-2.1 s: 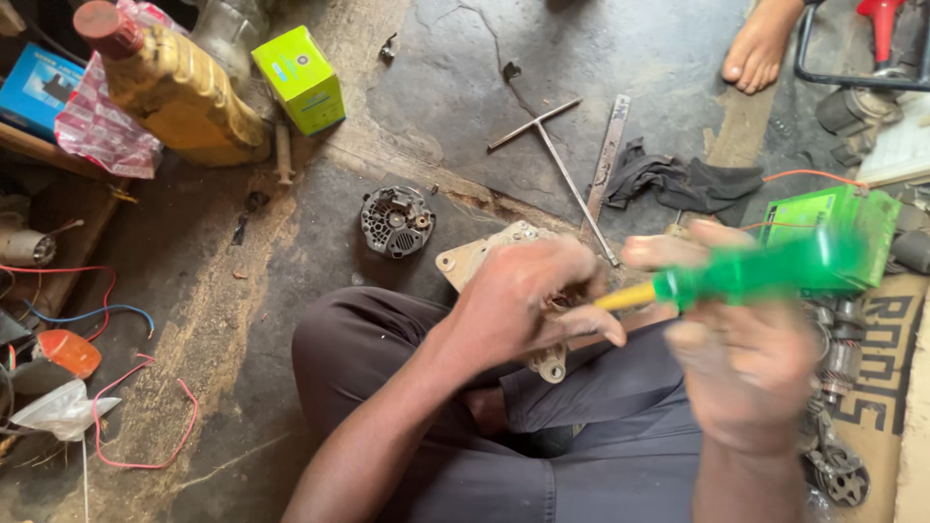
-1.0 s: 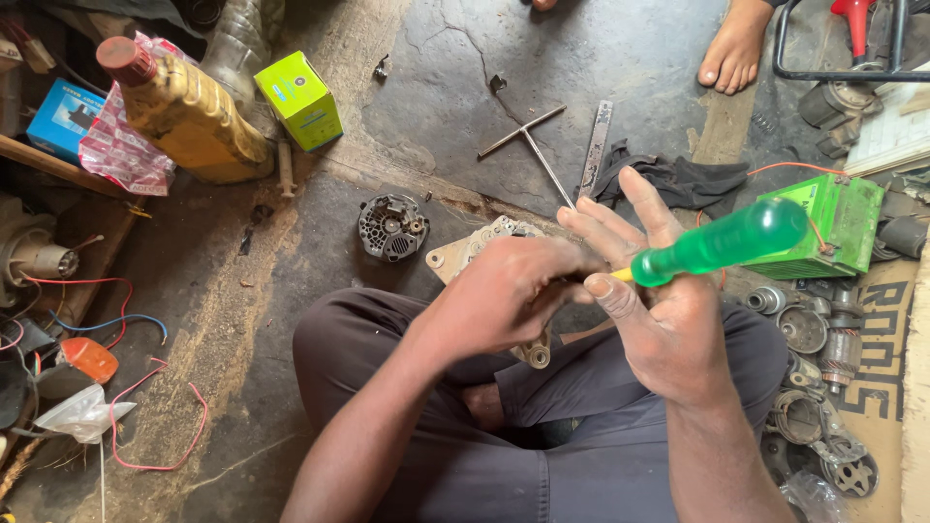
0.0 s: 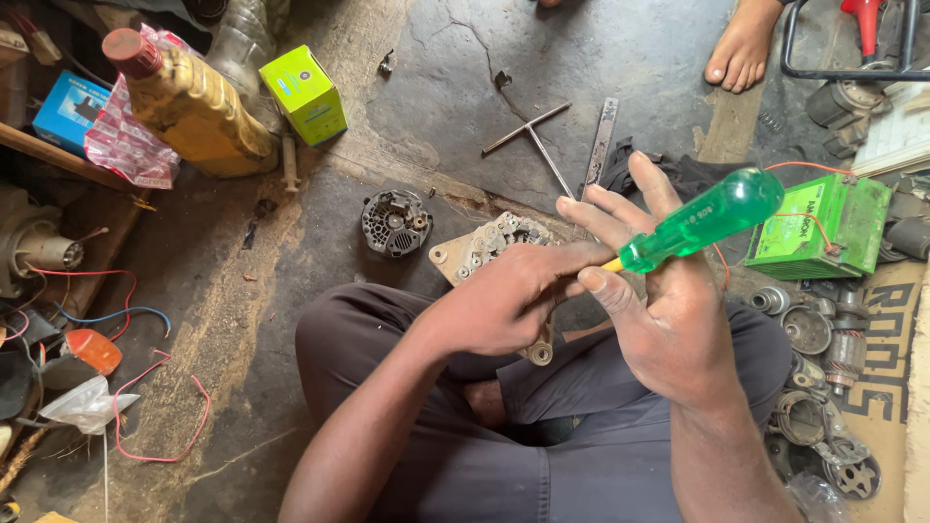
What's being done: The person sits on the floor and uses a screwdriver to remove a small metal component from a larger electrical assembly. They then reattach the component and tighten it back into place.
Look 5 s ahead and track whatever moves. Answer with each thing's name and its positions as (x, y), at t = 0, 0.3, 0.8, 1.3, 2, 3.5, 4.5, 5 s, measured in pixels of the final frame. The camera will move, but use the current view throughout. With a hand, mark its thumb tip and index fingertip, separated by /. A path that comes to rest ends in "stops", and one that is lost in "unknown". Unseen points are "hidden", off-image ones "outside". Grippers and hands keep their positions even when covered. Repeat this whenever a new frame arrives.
green-handled screwdriver: (661, 243) (683, 288) (663, 266) (643, 255) (631, 290) (607, 328) (585, 285) (593, 279)
open alternator body: (503, 261) (509, 267) (502, 260) (500, 257) (516, 285) (517, 281) (489, 275) (494, 274)
left hand: (582, 298)/(619, 250) (583, 312)/(575, 234) (568, 299)/(600, 268) (548, 307)/(546, 298) (535, 343)/(545, 256) (514, 322)/(506, 216) (542, 338)/(562, 286) (522, 343)/(549, 292)
right hand: (587, 271)/(638, 166) (586, 287)/(674, 161) (560, 279)/(627, 159) (558, 288)/(555, 234) (634, 297)/(724, 224) (702, 394)/(709, 362) (538, 319)/(558, 260) (543, 309)/(552, 237)

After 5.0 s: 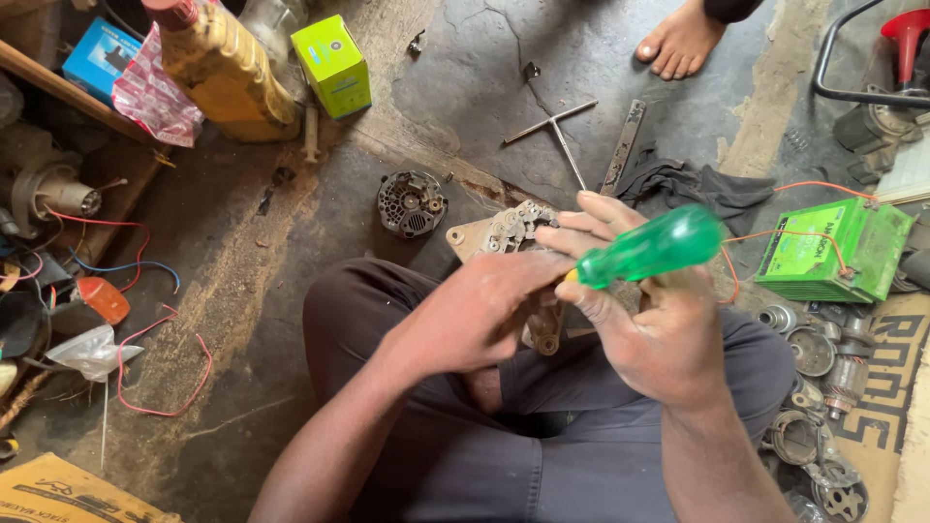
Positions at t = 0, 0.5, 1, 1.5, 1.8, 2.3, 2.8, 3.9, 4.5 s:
green-handled screwdriver: (618, 261) (637, 243) (637, 236) (640, 238) (600, 215) (631, 233) (582, 216) (529, 510) (498, 500)
open alternator body: (516, 250) (521, 254) (532, 262) (535, 262) (534, 264) (536, 264) (534, 261) (516, 258) (517, 260)
left hand: (536, 321)/(570, 273) (547, 307)/(577, 256) (559, 291)/(579, 244) (552, 289)/(581, 251) (555, 303)/(554, 245) (570, 312)/(569, 255) (556, 274)/(556, 236) (503, 511)/(504, 500) (534, 469)/(530, 451)
right hand: (563, 287)/(580, 216) (568, 265)/(582, 204) (571, 270)/(583, 215) (576, 272)/(585, 222) (551, 287)/(592, 216) (562, 274)/(587, 206) (586, 263)/(593, 212) (549, 295)/(534, 285) (546, 300)/(519, 283)

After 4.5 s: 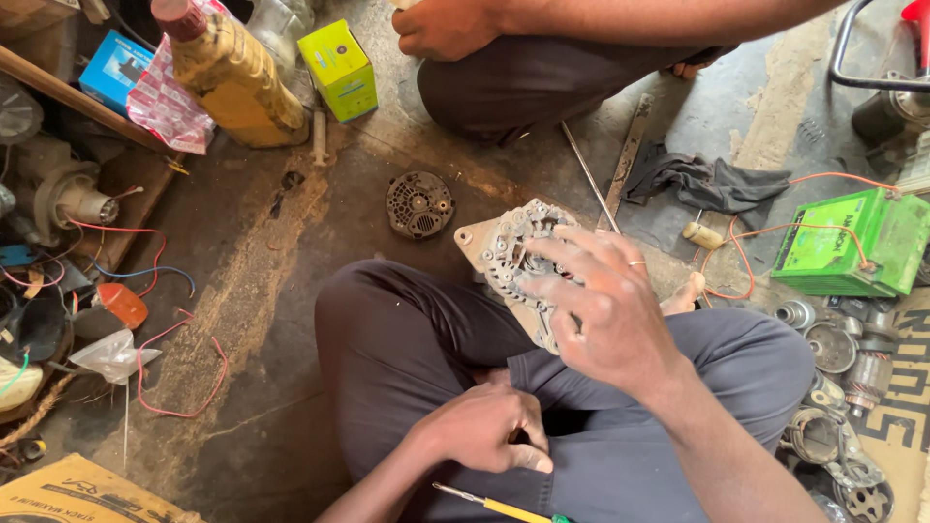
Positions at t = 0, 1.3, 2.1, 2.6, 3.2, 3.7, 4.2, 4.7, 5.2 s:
right hand: (556, 304)/(528, 288) (545, 312)/(532, 280) (544, 312)/(546, 295) (600, 308)/(605, 287) (579, 307)/(582, 280) (585, 300)/(582, 284) (580, 299)/(582, 286) (591, 295)/(571, 281) (577, 304)/(578, 289)

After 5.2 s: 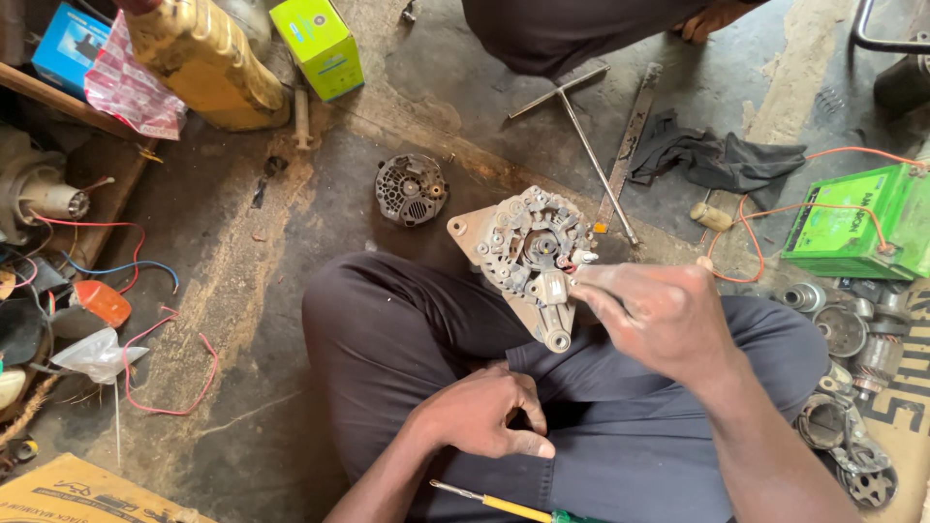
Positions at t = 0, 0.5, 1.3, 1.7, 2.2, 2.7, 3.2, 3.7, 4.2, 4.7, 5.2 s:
small silver screw: hidden (573, 279) (575, 281) (573, 282) (576, 281) (580, 281) (592, 280) (629, 213) hidden hidden hidden
left hand: (545, 462)/(534, 438) (544, 463)/(534, 436) (547, 465)/(534, 440) (546, 465)/(535, 440) (546, 467)/(533, 441) (547, 464)/(535, 439) (547, 464)/(537, 437) (559, 453)/(551, 423) (567, 314)/(560, 289) (565, 296)/(554, 278) (558, 318)/(527, 269)
right hand: (582, 296)/(582, 280) (582, 291)/(591, 276) (582, 291)/(588, 274) (601, 297)/(574, 282) (598, 293)/(581, 269) (599, 283)/(587, 269) (608, 293)/(605, 276) (634, 192)/(623, 200) (559, 245)/(557, 246) (564, 234)/(561, 251) (564, 226)/(558, 240)

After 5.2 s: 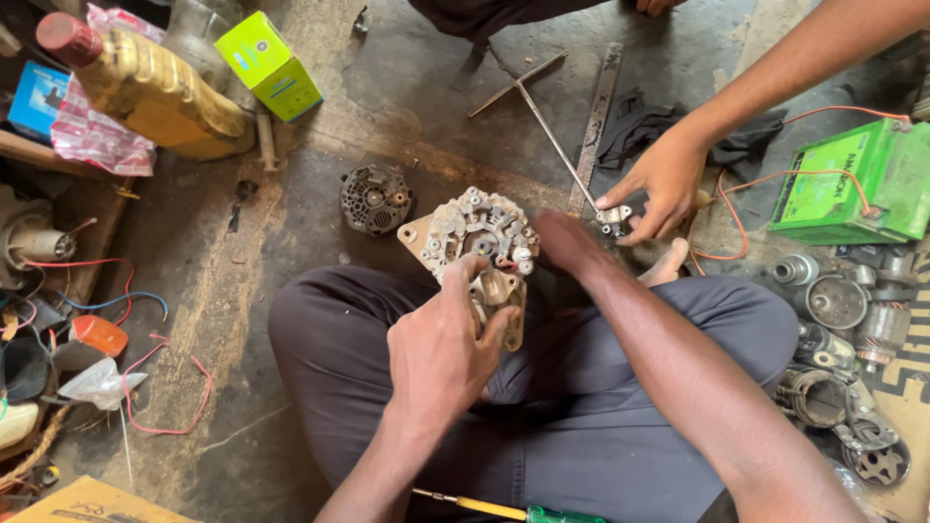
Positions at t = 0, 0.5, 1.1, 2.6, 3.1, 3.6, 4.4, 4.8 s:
small metal regulator with red wire: (494, 288) (494, 284) (492, 287) (505, 291) (550, 335) (545, 340) (521, 346) (535, 337)
left hand: (512, 313)/(477, 266) (498, 303)/(486, 261) (465, 298)/(411, 234) (484, 319)/(443, 222) (478, 315)/(439, 219) (529, 354)/(505, 330) (513, 331)/(490, 325) (506, 336)/(499, 336)
right hand: (539, 216)/(538, 230) (526, 226)/(537, 223) (587, 252)/(593, 243) (536, 302)/(531, 287) (580, 326)/(582, 318) (576, 338)/(588, 330) (540, 367)/(563, 349) (542, 369)/(570, 347)

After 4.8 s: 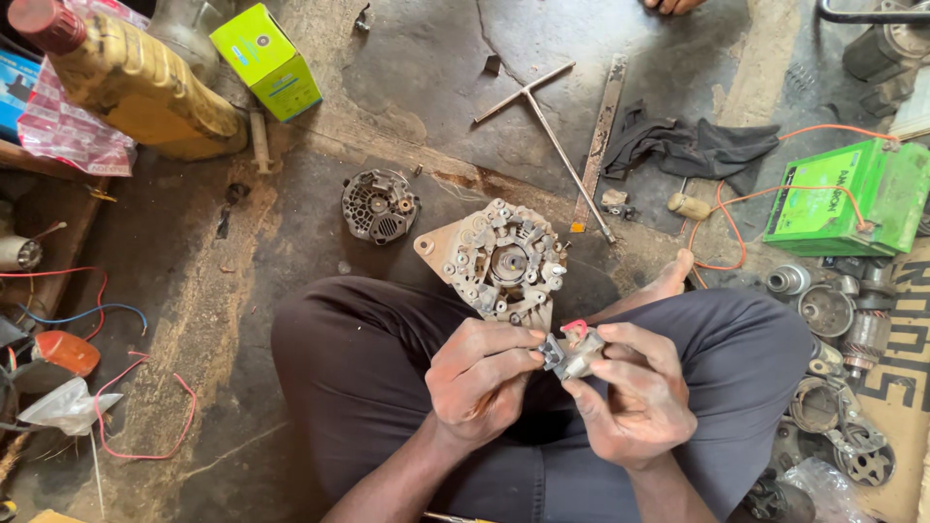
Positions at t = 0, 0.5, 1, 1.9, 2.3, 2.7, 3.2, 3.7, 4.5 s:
small metal regulator with red wire: (573, 353) (581, 344) (577, 332) (573, 341) (576, 341) (575, 340) (573, 344) (580, 337) (576, 332)
left hand: (537, 351)/(534, 353) (558, 381)/(563, 365) (551, 344)/(544, 336) (540, 347)/(531, 334) (540, 348)/(537, 331) (542, 356)/(543, 335) (541, 354)/(538, 336) (561, 357)/(553, 331) (543, 343)/(548, 325)
right hand: (571, 383)/(601, 360) (576, 364)/(611, 327) (587, 360)/(596, 318) (573, 369)/(589, 323) (573, 369)/(589, 325) (566, 363)/(585, 326) (563, 368)/(583, 329) (587, 361)/(591, 323) (567, 360)/(601, 310)

